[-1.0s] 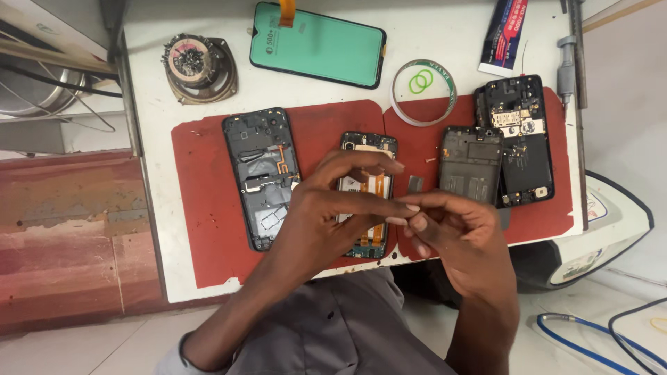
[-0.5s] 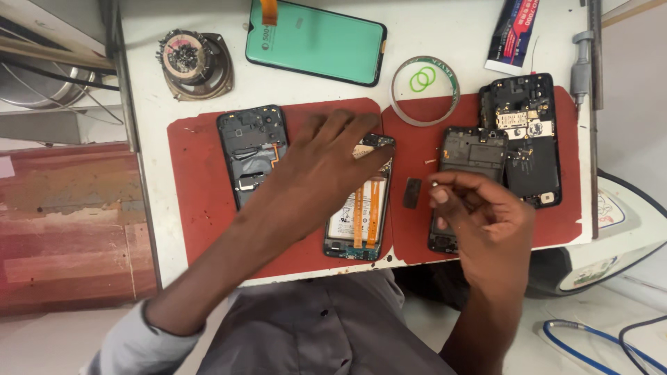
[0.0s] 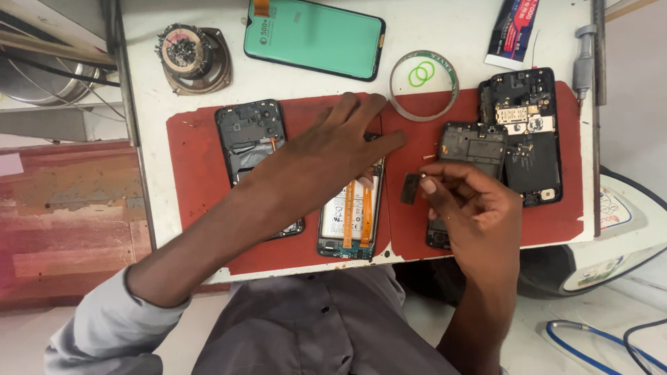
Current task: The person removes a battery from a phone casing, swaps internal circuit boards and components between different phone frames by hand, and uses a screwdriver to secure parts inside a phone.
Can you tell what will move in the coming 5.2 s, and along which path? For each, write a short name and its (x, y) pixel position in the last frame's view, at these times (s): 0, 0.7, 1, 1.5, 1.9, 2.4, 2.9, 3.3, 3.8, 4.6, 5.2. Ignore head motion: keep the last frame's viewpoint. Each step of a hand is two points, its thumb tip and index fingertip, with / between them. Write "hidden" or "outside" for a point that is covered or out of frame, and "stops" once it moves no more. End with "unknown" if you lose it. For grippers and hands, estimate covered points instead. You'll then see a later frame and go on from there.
phone circuit board with metal shield: (357, 150) (357, 150) (357, 150) (357, 150) (357, 150) (357, 150) (355, 155) (354, 159) (338, 154) (344, 154) (343, 155)
left hand: (357, 171)/(396, 140) (353, 176)/(390, 137) (327, 180)/(330, 155) (323, 177)/(322, 154) (305, 169)/(324, 159) (346, 177)/(365, 145) (331, 161)/(363, 132) (336, 170)/(377, 126) (308, 172)/(318, 137) (315, 169)/(303, 149) (310, 164)/(309, 145)
right hand: (422, 183)/(424, 167) (395, 162)/(395, 154) (392, 166)/(390, 156) (384, 162)/(384, 150) (382, 162)/(383, 153) (394, 157)/(392, 147) (393, 159)/(390, 152) (379, 163)/(374, 158) (374, 161)/(370, 155) stops

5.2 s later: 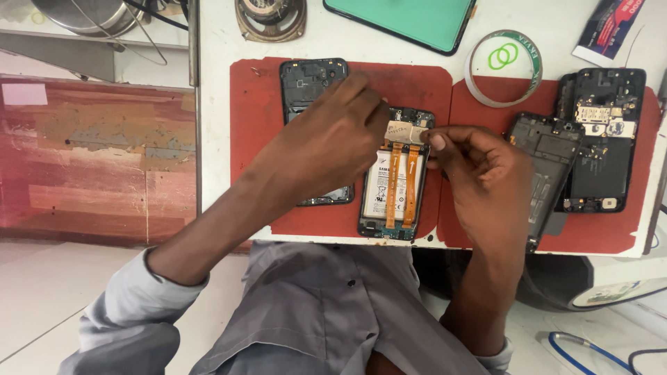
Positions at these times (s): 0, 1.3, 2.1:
phone circuit board with metal shield: (404, 131) (408, 153) (410, 156)
left hand: (366, 136)/(370, 116) (380, 172)/(389, 154) (371, 206)/(374, 186)
right hand: (435, 138)/(429, 133) (442, 177)/(443, 162) (459, 175)/(464, 160)

